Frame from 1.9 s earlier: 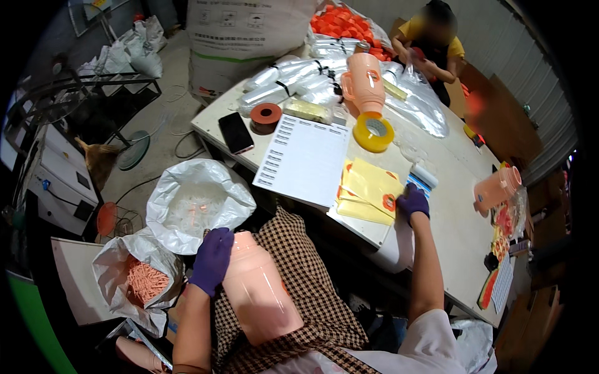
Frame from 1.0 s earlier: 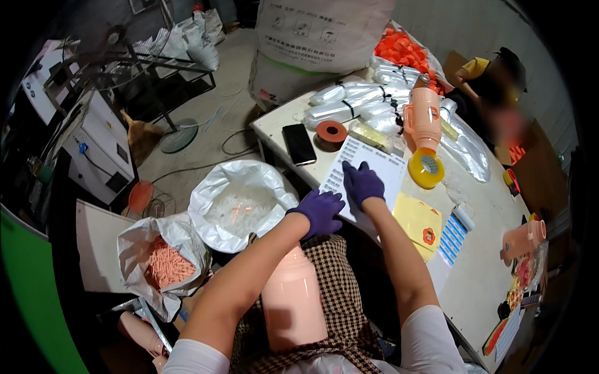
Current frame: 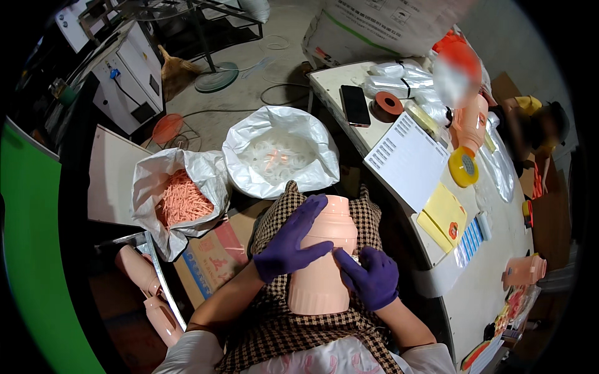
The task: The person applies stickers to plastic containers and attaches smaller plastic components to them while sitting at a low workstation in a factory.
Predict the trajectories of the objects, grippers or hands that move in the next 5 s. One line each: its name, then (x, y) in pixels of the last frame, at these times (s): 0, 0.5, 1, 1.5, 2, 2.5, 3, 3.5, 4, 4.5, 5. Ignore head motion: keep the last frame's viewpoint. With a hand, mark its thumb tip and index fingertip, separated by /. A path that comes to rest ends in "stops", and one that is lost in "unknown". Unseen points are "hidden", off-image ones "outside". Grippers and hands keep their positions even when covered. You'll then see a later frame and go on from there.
pink plastic flask shell: (321, 257) (338, 261) (490, 159) (497, 153) (504, 148) (509, 143) stops
pink plastic flask shell: (164, 321) (166, 324) (167, 325) (167, 326) (165, 314) (240, 256) (256, 247) (241, 238) (143, 192) (199, 216) (240, 227)
small tape-wrapped knife: (354, 258) (410, 246) (450, 235) stops
small logo sticker: (332, 249) (364, 269) hidden hidden hidden hidden hidden hidden hidden hidden hidden
thin pink plastic stick: hidden hidden hidden (146, 300) (186, 281) (260, 240) (285, 243) hidden hidden hidden hidden
left hand: (325, 244)/(323, 200) (354, 265)/(355, 212) (230, 227)/(226, 209) (171, 325)/(167, 326) (159, 311)/(148, 308) (216, 244)/(219, 233) (238, 225)/(243, 217) (269, 256)/(260, 224) (136, 191)/(114, 178) (201, 234)/(176, 200) (248, 247)/(227, 209)
right hand: (347, 269)/(338, 251) (430, 234)/(446, 211) (477, 207)/(487, 194) (415, 199)/(415, 184) (384, 213)/(378, 208) (288, 290)/(282, 273) (281, 277)/(278, 254) (268, 258)/(263, 250) (305, 236)/(296, 218) (485, 239)/(487, 228) (433, 250)/(430, 246)

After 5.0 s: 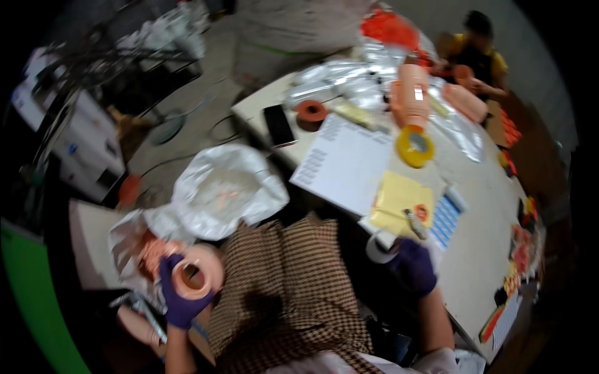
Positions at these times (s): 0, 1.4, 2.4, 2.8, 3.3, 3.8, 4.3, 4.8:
pink plastic flask shell: (197, 272) (202, 266) (256, 257) (274, 259) (275, 263) (269, 265) (276, 273) (277, 277)
blue barcode sticker: hidden hidden hidden hidden hidden hidden (430, 236) (275, 245)
left hand: (211, 288)/(182, 259) (234, 284)/(216, 258) (260, 328)/(261, 313) (258, 303)/(284, 312) (272, 327)/(287, 327) (259, 316)/(276, 313) (263, 304)/(290, 324) (268, 313)/(291, 324)
right hand: (399, 249)/(396, 244) (250, 303)/(233, 297) (332, 237)/(335, 234) (346, 285)/(350, 264) (426, 250)/(437, 234) (432, 243)/(439, 233) (426, 237)/(427, 236) (276, 241)/(284, 238)

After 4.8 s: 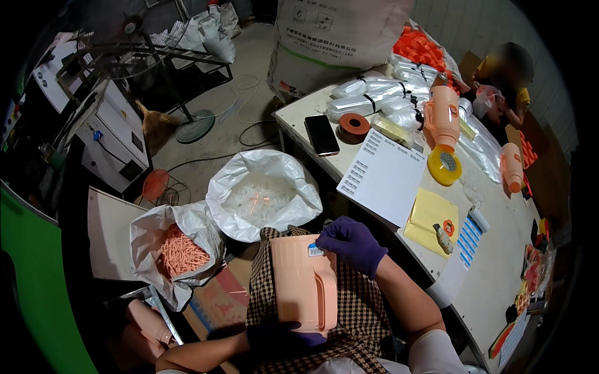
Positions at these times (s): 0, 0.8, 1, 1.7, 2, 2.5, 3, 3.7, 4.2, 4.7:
small tape-wrapped knife: (444, 239) (444, 239) (444, 239) (444, 239) (444, 239) (444, 239) (444, 239) (444, 239) (437, 250) hidden
orange flower sticker: (448, 227) (448, 227) (448, 227) (445, 220) (448, 227) (377, 284) (317, 302) (333, 297) hidden hidden
left hand: (298, 318)/(317, 330) (288, 246)/(302, 239) (282, 237)/(294, 227) (424, 216)/(435, 208) (427, 213)/(429, 211) (383, 159)/(414, 134) (263, 235)/(265, 203) (289, 228)/(298, 222) (319, 224)/(319, 213) (360, 216)/(369, 190)
right hand: (318, 246)/(324, 243) (445, 227)/(449, 219) (443, 226)/(450, 213) (441, 221)/(446, 213) (451, 224)/(454, 220) (387, 275)/(388, 260) (329, 289)/(331, 247) (390, 302)/(390, 290) (436, 256)/(440, 243) (375, 166)/(375, 163)

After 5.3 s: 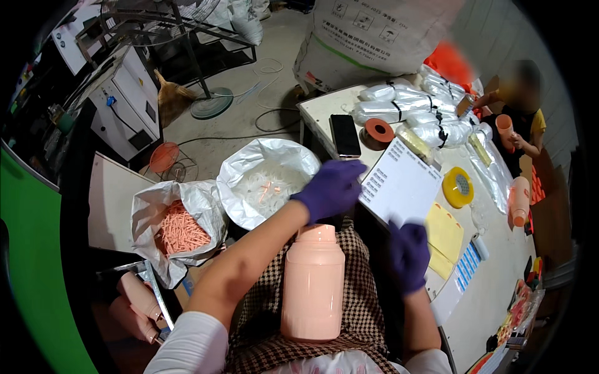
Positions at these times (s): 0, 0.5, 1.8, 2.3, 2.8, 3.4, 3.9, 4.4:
pink plastic flask shell: (314, 283) (313, 286) (310, 300) (337, 283) (521, 180) (501, 159) stops
small tape-wrapped knife: hidden (341, 291) (465, 293) stops
orange flower sticker: hidden hidden (312, 336) (356, 321) hidden hidden hidden hidden
small logo sticker: (361, 223) (315, 282) hidden hidden hidden hidden hidden hidden
yellow sticker backing sheet: (445, 232) (445, 232) (445, 232) (445, 232) (441, 231) (378, 294) hidden hidden
left hand: (358, 193)/(365, 172) (310, 265)/(307, 228) (248, 231)/(280, 252) (313, 218)/(318, 209) (305, 243)/(306, 239) (307, 251)/(307, 248) (309, 251)/(309, 248) (391, 291)/(403, 279)
right hand: (390, 239)/(392, 219) (333, 300)/(326, 284) (408, 284)/(423, 258) (401, 252)/(396, 231) (440, 235)/(459, 225) (375, 294)/(371, 294) (373, 287)/(370, 278) (439, 213)/(441, 209)

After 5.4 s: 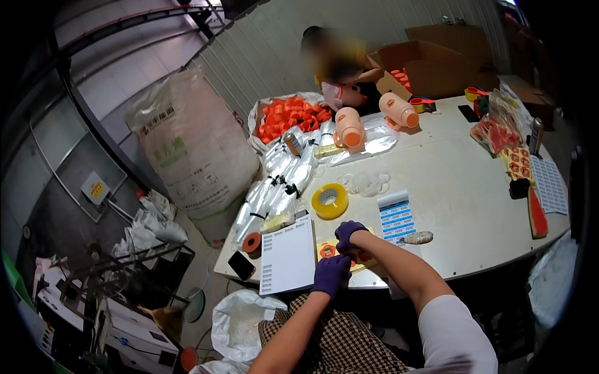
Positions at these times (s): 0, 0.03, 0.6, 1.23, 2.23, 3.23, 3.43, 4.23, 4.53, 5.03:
yellow sheet of flower stickers: (344, 252) (344, 252) (351, 251) (357, 244) (361, 246) (345, 256) stops
left hand: (348, 271)/(348, 263) (348, 270)/(348, 263) (337, 348)/(336, 340) (333, 352)/(330, 340) (336, 346)/(336, 338) (323, 361)/(335, 344) (304, 364)/(327, 344) outside outside outside
right hand: (342, 248)/(342, 240) (341, 249)/(342, 239) (346, 246)/(346, 232) (355, 236)/(353, 222) (351, 246)/(350, 227) outside outside (320, 343)/(317, 343) (313, 348)/(311, 348) (310, 368)/(304, 368)

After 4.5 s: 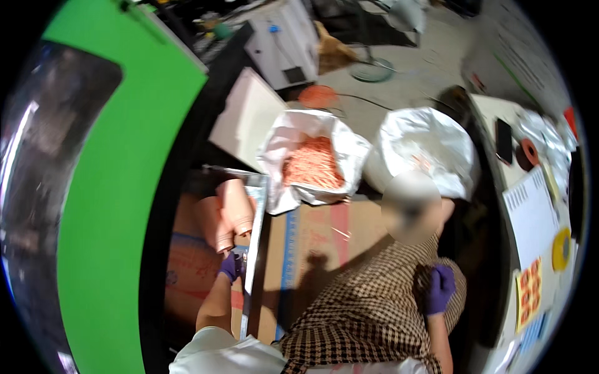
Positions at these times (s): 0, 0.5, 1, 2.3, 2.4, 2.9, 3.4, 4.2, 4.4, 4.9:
left hand: (232, 253)/(237, 255) (347, 242)/(345, 223) (357, 240)/(351, 227) (362, 226)/(363, 222) (351, 221)/(352, 218) (321, 184)/(315, 169) (394, 258)/(407, 232) (337, 231)/(327, 197) (273, 235)/(254, 212) (234, 244)/(221, 230)
right hand: (434, 271)/(432, 268) (408, 276)/(407, 271) (409, 279)/(408, 270) (403, 268)/(402, 261) (402, 266)/(401, 259) (402, 265)/(402, 256) (405, 266)/(403, 258) (401, 259)/(398, 253) (422, 268)/(419, 265) (412, 266)/(409, 263)

